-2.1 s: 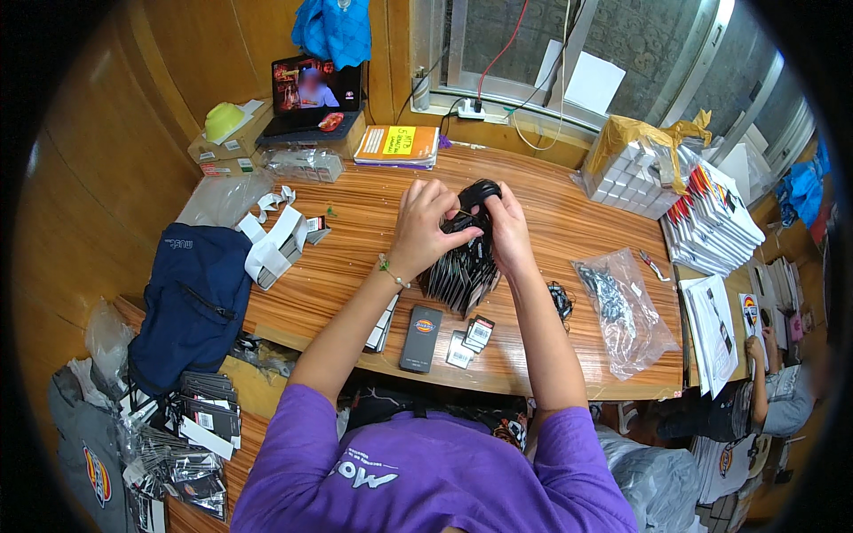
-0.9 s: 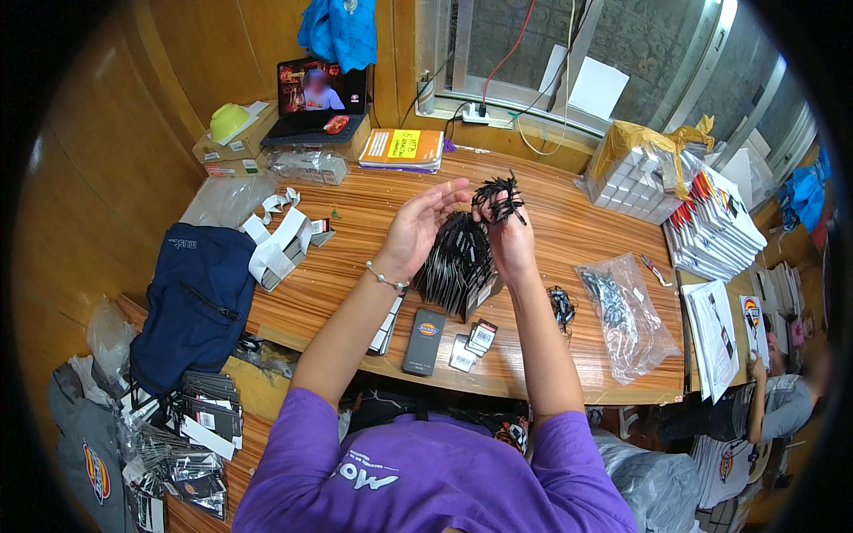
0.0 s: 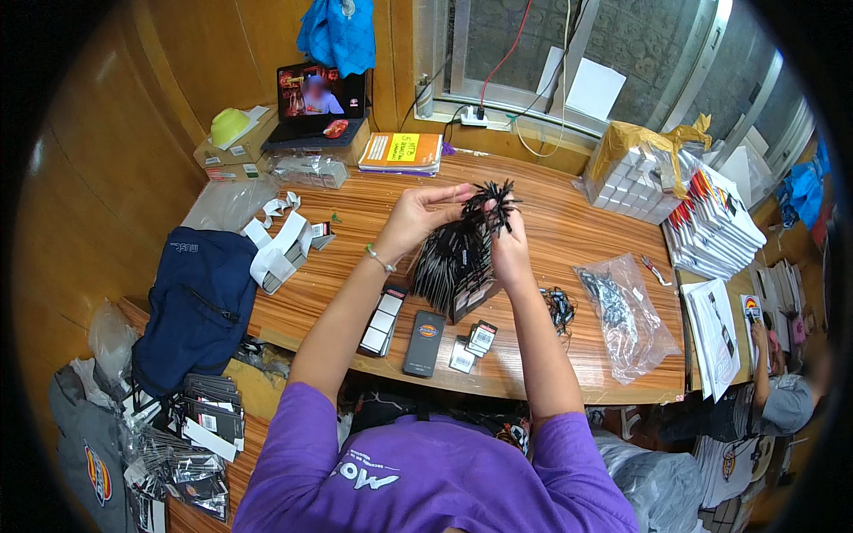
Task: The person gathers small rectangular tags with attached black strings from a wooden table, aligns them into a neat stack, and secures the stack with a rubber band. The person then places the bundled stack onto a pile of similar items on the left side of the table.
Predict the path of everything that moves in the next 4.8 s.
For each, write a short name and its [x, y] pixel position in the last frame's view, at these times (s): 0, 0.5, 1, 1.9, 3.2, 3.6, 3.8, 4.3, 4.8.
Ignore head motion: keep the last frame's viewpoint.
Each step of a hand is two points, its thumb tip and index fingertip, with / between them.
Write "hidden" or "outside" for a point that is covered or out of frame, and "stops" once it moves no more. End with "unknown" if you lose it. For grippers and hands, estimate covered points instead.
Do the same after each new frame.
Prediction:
bundle of tags with black strings: [454, 264] [468, 263] [466, 257] [433, 247] [472, 283] [465, 282] [460, 277] [464, 271] [464, 267]
thin rubber band: hidden hidden hidden hidden hidden [494, 241] [480, 239] [496, 229] [486, 221]
left hand: [464, 214]/[469, 186] [482, 225]/[481, 205] [487, 192]/[484, 181] [418, 177]/[413, 161] [488, 241]/[484, 228] [482, 238]/[471, 228] [471, 218]/[468, 218] [463, 229]/[473, 214] [454, 199]/[466, 191]
right hand: [486, 204]/[479, 198] [491, 185]/[476, 187] [490, 200]/[506, 195] [473, 248]/[477, 244] [497, 233]/[501, 232] [526, 229]/[521, 233] [526, 230]/[518, 231] [517, 213]/[515, 219] [505, 223]/[510, 209]

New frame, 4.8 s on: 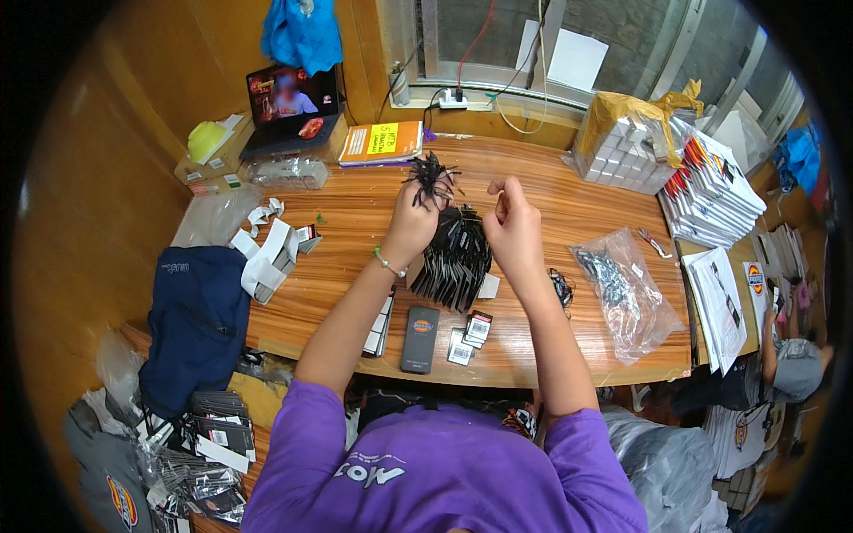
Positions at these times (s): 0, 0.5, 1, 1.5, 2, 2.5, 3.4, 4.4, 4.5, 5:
bundle of tags with black strings: [452, 259] [457, 256] [462, 256] [457, 251] [456, 256] [459, 258] [460, 255] [465, 265] stops
left hand: [434, 190]/[446, 180] [437, 198]/[446, 190] [458, 171]/[456, 163] [472, 131]/[448, 120] [460, 203]/[470, 196] [455, 201]/[460, 202] [449, 199]/[459, 192] [463, 239]/[451, 228] [463, 239]/[450, 228] [474, 244]/[452, 238]
right hand: [490, 209]/[494, 194] [496, 183]/[488, 205] [467, 214]/[470, 184] [461, 204]/[464, 199] [461, 208]/[466, 201] [467, 210]/[466, 197] [467, 217]/[467, 203] [478, 201]/[477, 192] [480, 198]/[479, 189] [495, 194]/[486, 182]

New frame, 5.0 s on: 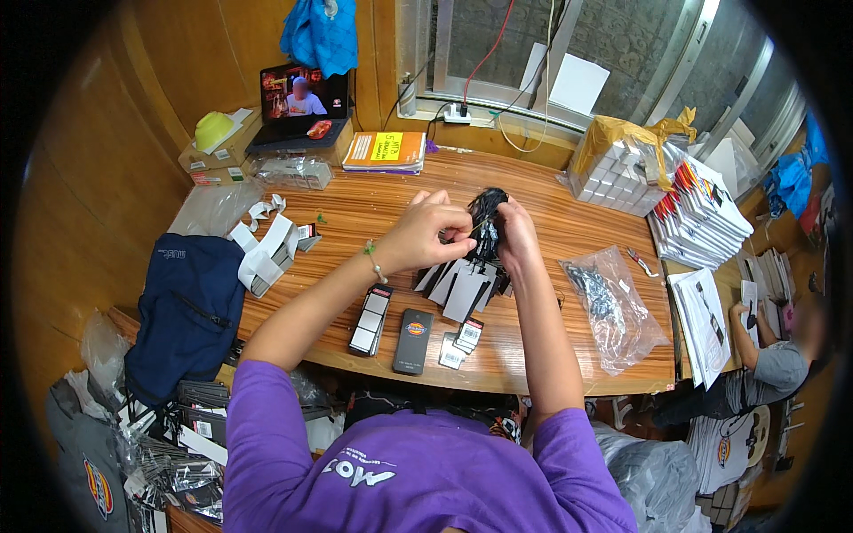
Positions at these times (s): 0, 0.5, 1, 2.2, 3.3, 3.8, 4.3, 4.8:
bundle of tags with black strings: [468, 270] [469, 271] [465, 264] [153, 313] [196, 453] [219, 459] stops
clear plastic bag of tags: [181, 477] [181, 477] [181, 477] [181, 477] [181, 477] [181, 477] [168, 459] [179, 483]
left hand: [473, 250]/[453, 243] [476, 242]/[466, 232] [482, 219]/[476, 201] [74, 133]/[97, 122] [141, 405]/[137, 403] [154, 415]/[142, 409] [130, 437]/[116, 459] [124, 484]/[131, 493]
right hand: [494, 205]/[486, 193] [508, 178]/[496, 198] [474, 170]/[470, 182] [541, 261]/[535, 252] [530, 268]/[524, 264] [517, 271]/[512, 269] [475, 293]/[470, 291] [473, 288]/[469, 289]

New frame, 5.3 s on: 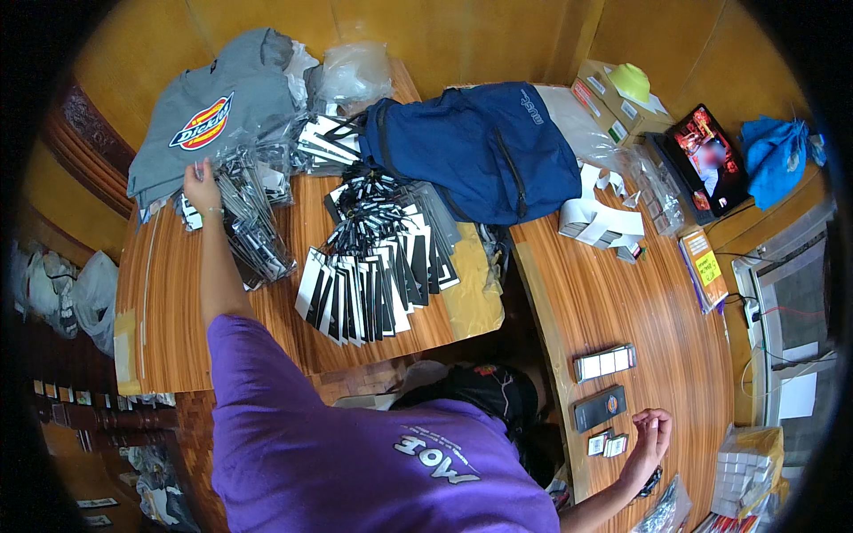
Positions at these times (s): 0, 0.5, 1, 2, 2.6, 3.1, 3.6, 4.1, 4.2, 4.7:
bundle of tags with black strings: [369, 269] [369, 269] [369, 269] [366, 267] [359, 269] [311, 214] [303, 199] [307, 205] stops
clear plastic bag of tags: [251, 224] [262, 243] [259, 240] [224, 250] stops
left hand: [207, 158]/[201, 167] [255, 183]/[224, 177] [278, 237]/[292, 221] [340, 197]/[337, 205] [304, 189]/[291, 174] [277, 118]/[261, 109] [281, 95]/[265, 84] [431, 242]/[405, 212] [515, 324]/[519, 297] [579, 401]/[609, 382]
right hand: [657, 419]/[651, 416] [654, 417]/[647, 415] [651, 411]/[645, 408] [657, 426]/[652, 423] [657, 420]/[651, 416] [658, 424]/[652, 420] [659, 423]/[653, 419] [657, 445]/[651, 441] [656, 466]/[653, 461] [601, 511]/[598, 509]

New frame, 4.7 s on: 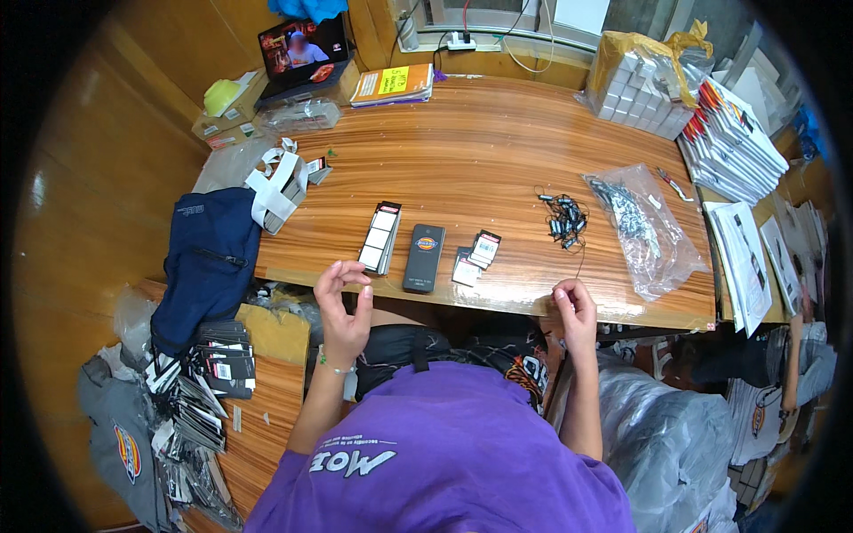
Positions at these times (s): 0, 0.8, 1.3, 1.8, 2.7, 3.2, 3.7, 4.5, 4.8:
stack of small barcode tags: [480, 255] [480, 255] [480, 255] [482, 253] [476, 271] [474, 275] [476, 281] [441, 301] [436, 283]
left hand: [370, 291]/[343, 263] [543, 494]/[575, 484] [480, 502]/[517, 503] [423, 304]/[427, 295] [449, 355]/[462, 345] [449, 354]/[458, 348] [448, 359]/[455, 352] [413, 287]/[445, 293] [414, 287]/[446, 282]
right hand: [560, 288]/[558, 291] [522, 275]/[527, 263] [519, 257]/[520, 245] [494, 256]/[503, 232] [467, 288]/[475, 263] [472, 285]/[475, 252] [470, 287]/[476, 257] [433, 299]/[435, 273] [420, 304]/[431, 274]

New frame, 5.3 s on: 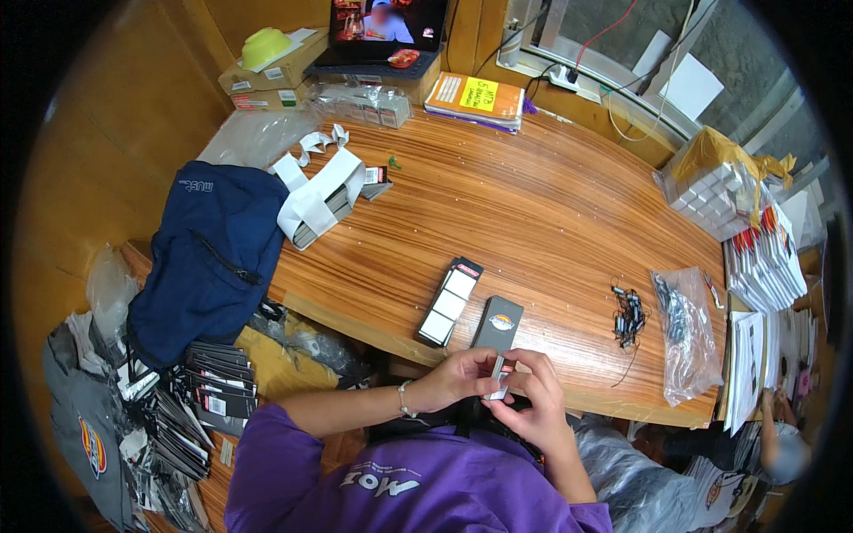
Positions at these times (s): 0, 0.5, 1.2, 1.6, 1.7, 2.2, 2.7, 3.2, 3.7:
stack of small barcode tags: [500, 377] [538, 358] stops
long tag with white labels: [449, 302] [449, 302] [446, 306] [411, 274] [389, 283] [413, 294] [358, 279] [432, 230] [426, 238]
left hand: [495, 387]/[509, 374] [499, 452]/[518, 428] [506, 428]/[518, 406] [509, 429]/[520, 408] [509, 429]/[520, 408] [511, 424]/[518, 410] [513, 423]/[518, 415] [518, 418]/[521, 409] [512, 433]/[515, 425]
right hand: [489, 402]/[509, 382] [526, 363]/[545, 342] [453, 307]/[443, 288] [423, 280]/[428, 274] [406, 281]/[408, 276] [414, 279]/[415, 281] [363, 260]/[355, 257] [430, 219]/[420, 218] [426, 220]/[419, 221]

